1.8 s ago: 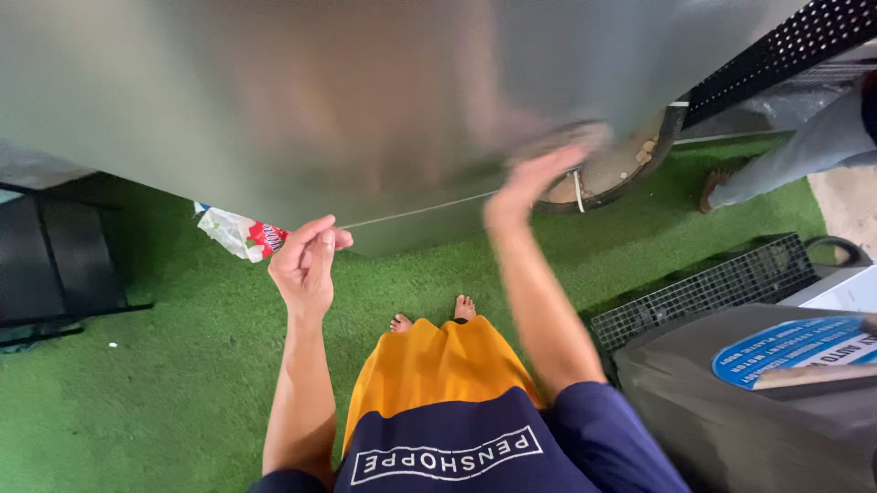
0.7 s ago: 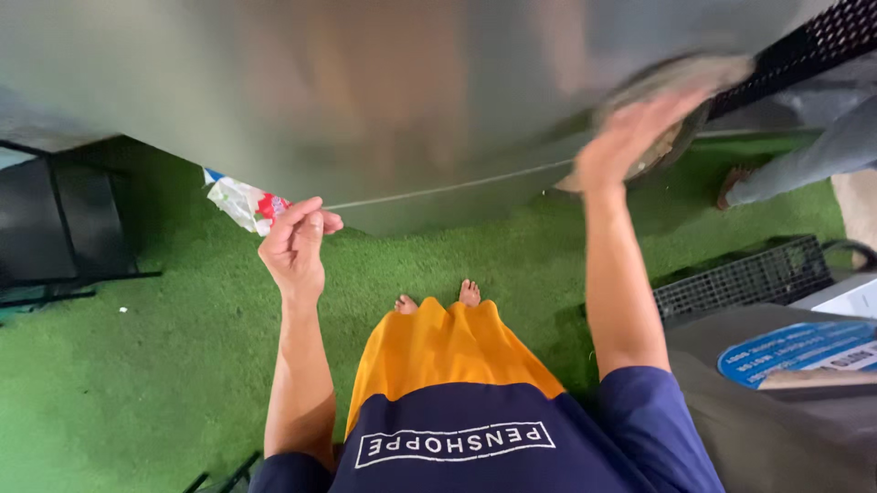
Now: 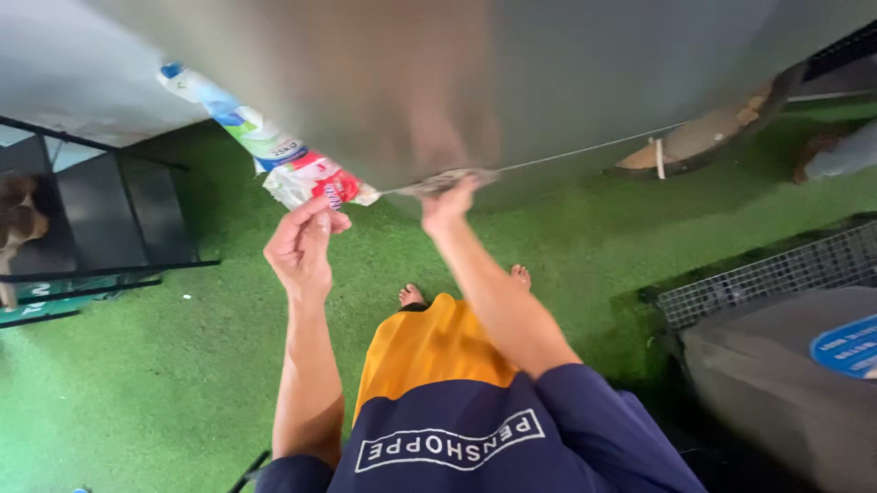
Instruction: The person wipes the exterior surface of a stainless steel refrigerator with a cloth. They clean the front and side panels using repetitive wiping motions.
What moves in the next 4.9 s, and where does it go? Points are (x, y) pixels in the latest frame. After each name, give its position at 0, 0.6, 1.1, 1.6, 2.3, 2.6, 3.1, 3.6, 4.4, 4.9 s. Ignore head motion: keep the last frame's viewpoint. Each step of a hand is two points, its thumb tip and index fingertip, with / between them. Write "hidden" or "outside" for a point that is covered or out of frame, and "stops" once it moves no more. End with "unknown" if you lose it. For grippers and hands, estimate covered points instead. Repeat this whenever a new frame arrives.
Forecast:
gray-brown cleaning cloth: (447, 182) (638, 96) (427, 138) (405, 183) (391, 149) (386, 72) (408, 198) (392, 162) (351, 186) (337, 192)
left hand: (322, 216)/(321, 198) (283, 223)/(285, 207) (307, 218)/(309, 202) (394, 240)/(369, 201) (412, 160)/(356, 122) (401, 123)/(334, 41) (414, 194)/(403, 178) (400, 188)/(367, 141) (382, 196)/(322, 147) (361, 199)/(314, 152)
right hand: (475, 174)/(455, 162) (639, 125)/(676, 102) (386, 187)/(381, 154) (405, 228)/(391, 201) (453, 192)/(441, 186) (469, 201)/(462, 190) (484, 220)/(484, 205) (462, 227)/(460, 209) (449, 233)/(448, 215) (443, 233)/(440, 217)

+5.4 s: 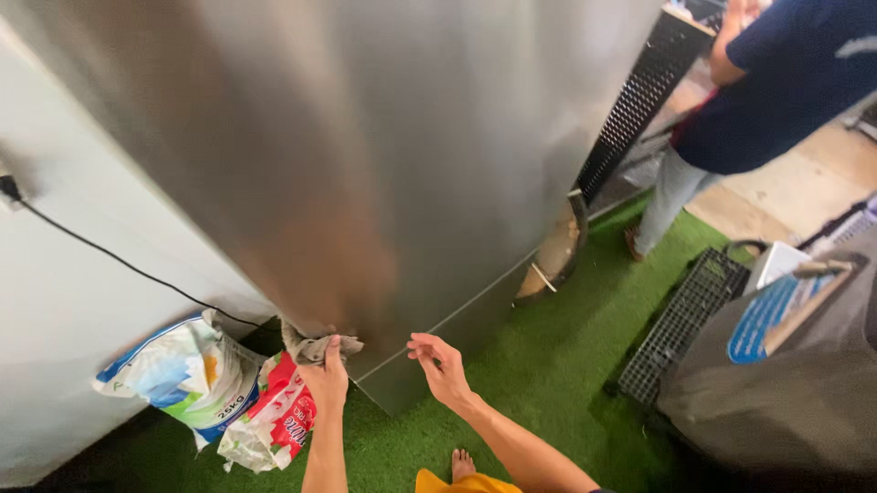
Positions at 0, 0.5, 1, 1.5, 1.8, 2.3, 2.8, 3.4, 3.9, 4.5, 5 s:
gray-brown cleaning cloth: (315, 345) (315, 348) (308, 352) (320, 361) (346, 401) (378, 454) (462, 388) (552, 338) (564, 319) (569, 324) (568, 325)
left hand: (335, 336)/(332, 336) (334, 338)/(330, 334) (329, 338)/(323, 337) (333, 347)/(306, 340) (349, 410)/(331, 388) (382, 459)/(372, 433) (461, 393)/(460, 365) (553, 339)/(548, 325) (564, 323)/(565, 305) (571, 324)/(568, 311) (568, 333)/(566, 313)
right hand: (421, 352)/(414, 337) (419, 354)/(411, 341) (418, 354)/(410, 342) (421, 357)/(414, 342) (446, 364)/(440, 348) (501, 396)/(499, 381) (566, 388)/(563, 378) (635, 350)/(630, 341) (644, 347)/(638, 339) (642, 353)/(638, 345) (641, 358)/(636, 349)

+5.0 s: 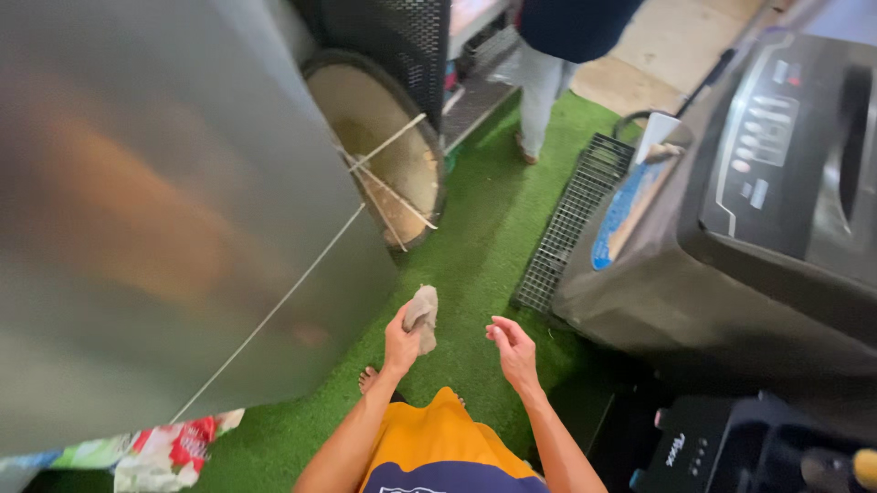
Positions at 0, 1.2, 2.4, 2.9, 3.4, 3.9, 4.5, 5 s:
gray-brown cleaning cloth: (422, 315) (418, 321) (366, 271) (229, 247) (273, 17) (316, 54) (351, 87) (401, 213)
left hand: (423, 324)/(418, 302) (416, 328)/(411, 305) (378, 290)/(354, 268) (245, 224)/(214, 248) (313, 25)/outside (358, 60)/(319, 34) (369, 91)/(365, 68) (405, 228)/(380, 208)
right hand: (497, 332)/(494, 321) (493, 327)/(490, 316) (427, 255)/(418, 252) (449, 193)/(439, 192) (457, 188)/(447, 186) (458, 182)/(447, 180) (457, 184)/(446, 180) (463, 186)/(454, 184)

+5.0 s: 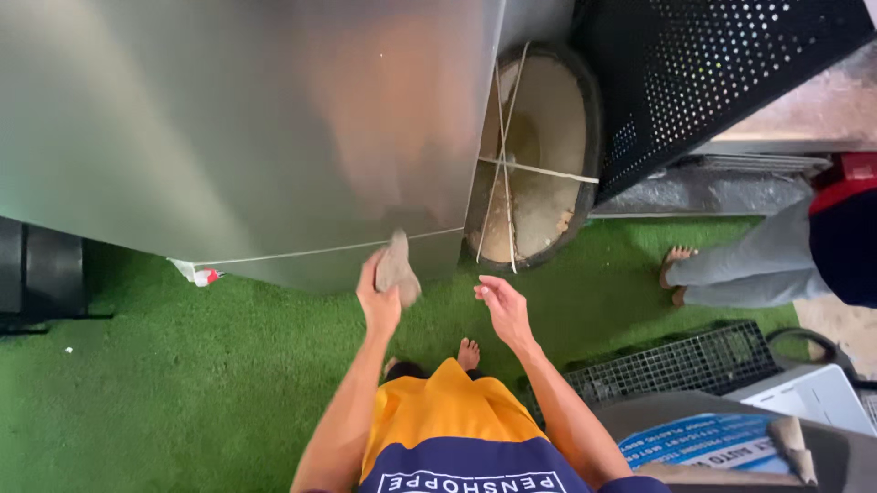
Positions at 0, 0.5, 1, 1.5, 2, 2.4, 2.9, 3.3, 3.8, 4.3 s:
gray-brown cleaning cloth: (397, 270) (350, 327) (295, 328) (227, 288) (263, 152) (286, 214) (350, 172) (403, 133) (428, 137) (425, 116)
left hand: (390, 284)/(383, 250) (348, 330)/(348, 324) (288, 328)/(294, 317) (206, 289)/(201, 279) (320, 192)/(307, 151) (303, 244)/(319, 224) (385, 199)/(394, 187) (448, 166)/(440, 147) (466, 155)/(459, 141) (457, 138)/(452, 122)
right hand: (485, 291)/(481, 281) (404, 314)/(402, 302) (373, 333)/(372, 320) (391, 324)/(391, 311) (425, 323)/(424, 310) (428, 320)/(427, 307) (442, 290)/(443, 277) (502, 246)/(497, 238) (524, 219)/(518, 212) (507, 207)/(499, 201)

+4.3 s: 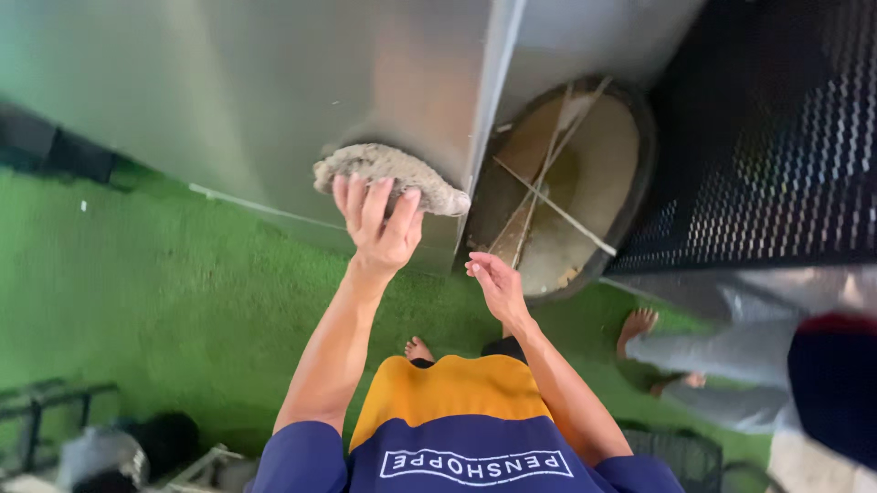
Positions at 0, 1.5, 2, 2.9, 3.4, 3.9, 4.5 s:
gray-brown cleaning cloth: (388, 174) (445, 151) (458, 142) (472, 138) (448, 145) (442, 219) (441, 202)
left hand: (417, 207)/(412, 193) (482, 164)/(503, 135) (497, 153)/(506, 108) (511, 152)/(530, 110) (489, 160)/(500, 114) (464, 229)/(467, 192) (441, 216)/(467, 188)
right hand: (477, 268)/(472, 257) (509, 229)/(500, 218) (510, 227)/(502, 218) (515, 231)/(506, 220) stops

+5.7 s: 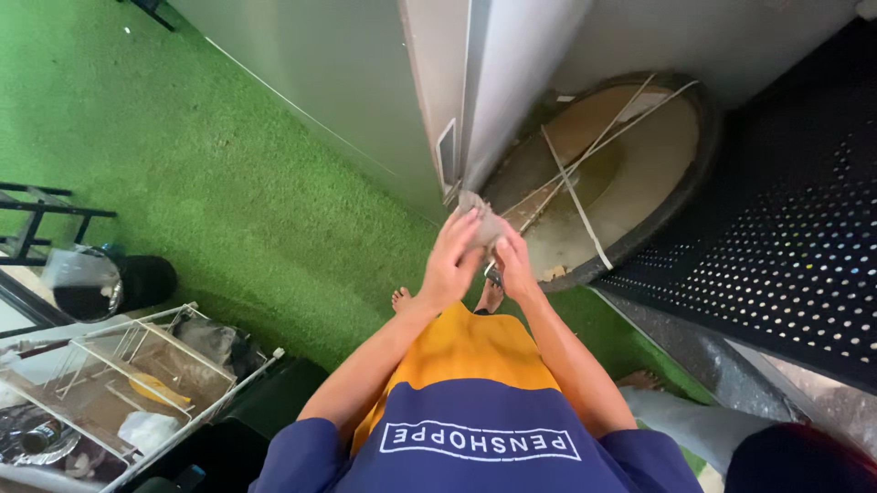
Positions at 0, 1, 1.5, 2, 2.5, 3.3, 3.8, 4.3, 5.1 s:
gray-brown cleaning cloth: (481, 225) (479, 234) (447, 170) (434, 179) (460, 205) (448, 216) (450, 211) (449, 190) (425, 146)
left hand: (480, 251)/(478, 226) (459, 229)/(466, 215) (412, 214)/(408, 203) (395, 215)/(395, 206) (393, 218)/(396, 211) (381, 228)/(384, 222) (376, 231)/(380, 225) (384, 231)/(388, 225) (384, 223)/(389, 218)
right hand: (495, 235)/(488, 216) (477, 238)/(479, 213) (446, 169)/(454, 148) (435, 168)/(437, 152) (460, 214)/(458, 194) (449, 206)/(463, 191) (455, 200)/(462, 181) (451, 183)/(457, 154) (405, 170)/(399, 158)

